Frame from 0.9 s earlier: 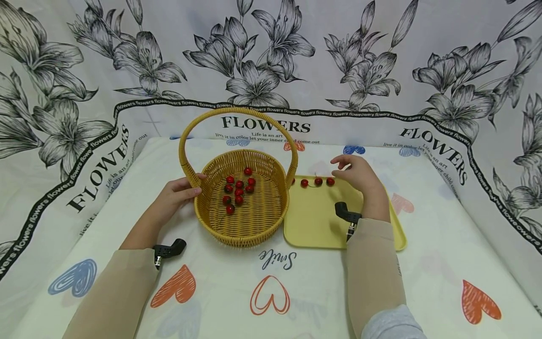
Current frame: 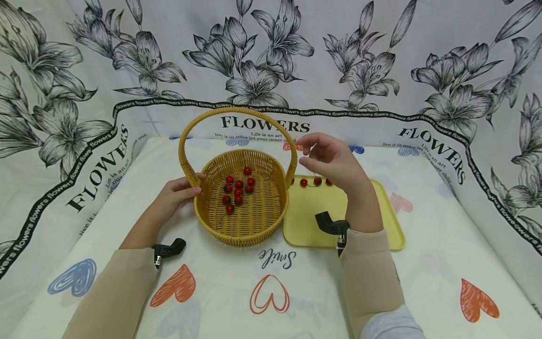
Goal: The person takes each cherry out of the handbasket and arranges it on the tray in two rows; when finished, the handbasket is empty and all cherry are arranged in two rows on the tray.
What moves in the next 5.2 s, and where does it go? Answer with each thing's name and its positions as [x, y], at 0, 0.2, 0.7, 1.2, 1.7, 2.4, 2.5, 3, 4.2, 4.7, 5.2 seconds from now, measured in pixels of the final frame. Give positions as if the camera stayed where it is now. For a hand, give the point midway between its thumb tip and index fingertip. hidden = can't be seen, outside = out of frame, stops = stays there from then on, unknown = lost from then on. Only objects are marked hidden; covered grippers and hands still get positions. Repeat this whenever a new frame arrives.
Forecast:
red cherry: [238, 200] [238, 200] [238, 200] [238, 200] [239, 200] [243, 202] [242, 199] [237, 187] [302, 152] [340, 144] [352, 150]
right hand: [293, 154] [272, 165] [231, 192] [228, 202] [231, 200] [234, 207] [233, 205] [230, 193] [299, 154] [336, 146] [347, 153]

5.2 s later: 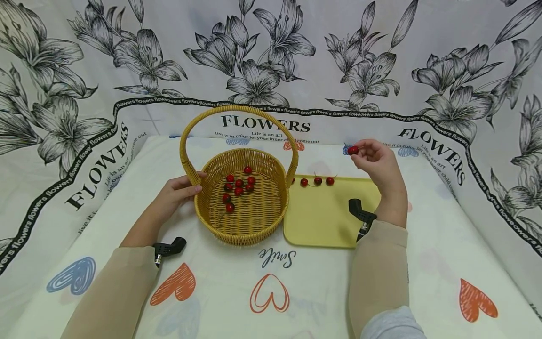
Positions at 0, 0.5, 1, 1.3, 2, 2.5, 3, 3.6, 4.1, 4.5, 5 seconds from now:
red cherry: [353, 150] [353, 165] [350, 180] [345, 182] stops
right hand: [348, 153] [349, 167] [346, 182] [344, 184] [342, 175] [329, 153] [298, 154] [250, 183] [227, 205] [222, 210] [226, 210]

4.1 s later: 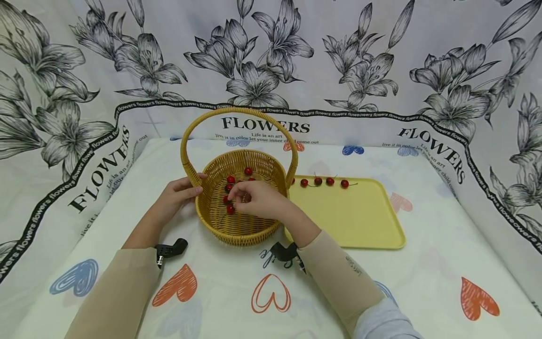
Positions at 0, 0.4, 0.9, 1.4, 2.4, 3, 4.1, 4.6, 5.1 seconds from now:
red cherry: [230, 209] [230, 209] [236, 207] [241, 210] [261, 180] [305, 158] [359, 155] [368, 172] [360, 182]
right hand: [228, 205] [223, 211] [226, 211] [234, 215] [256, 184] [299, 161] [354, 155] [363, 173] [357, 185]

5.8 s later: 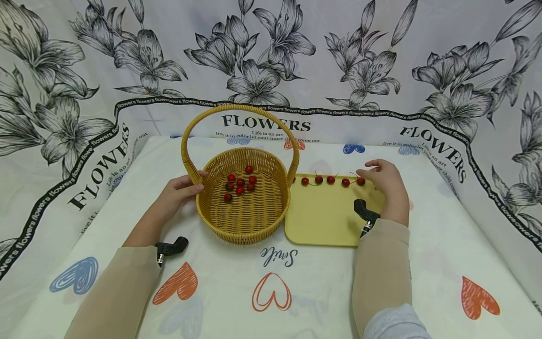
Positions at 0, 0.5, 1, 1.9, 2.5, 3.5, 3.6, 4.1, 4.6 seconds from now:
right hand: [357, 168] [342, 148] [319, 144] [246, 184] [242, 187] [244, 195] [245, 197] [243, 197] [241, 189]

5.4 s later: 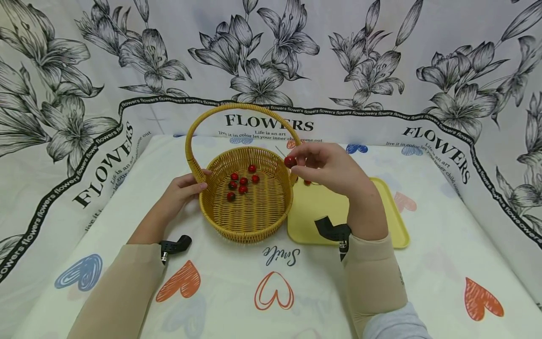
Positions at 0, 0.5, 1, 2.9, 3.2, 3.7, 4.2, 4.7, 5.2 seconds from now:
red cherry: [290, 162] [333, 145] [366, 141] [376, 181] stops
right hand: [285, 166] [327, 148] [361, 142] [378, 176] [376, 164] [360, 147] [325, 143] [294, 159] [256, 178]

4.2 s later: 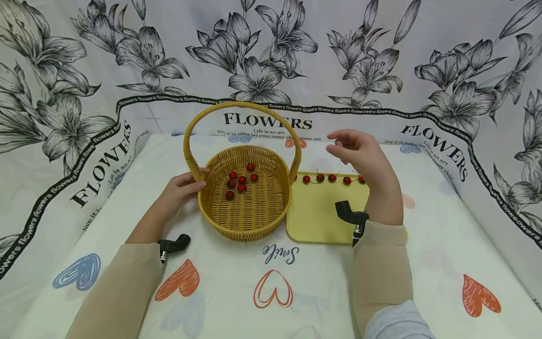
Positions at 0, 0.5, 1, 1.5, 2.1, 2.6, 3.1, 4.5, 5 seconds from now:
red cherry: [241, 187] [241, 187] [241, 187] [241, 187] [241, 188] [245, 197] [259, 184] [308, 168] [296, 181]
right hand: [323, 142] [293, 158] [255, 177] [235, 192] [235, 193] [236, 202] [249, 188] [299, 169] [289, 186]

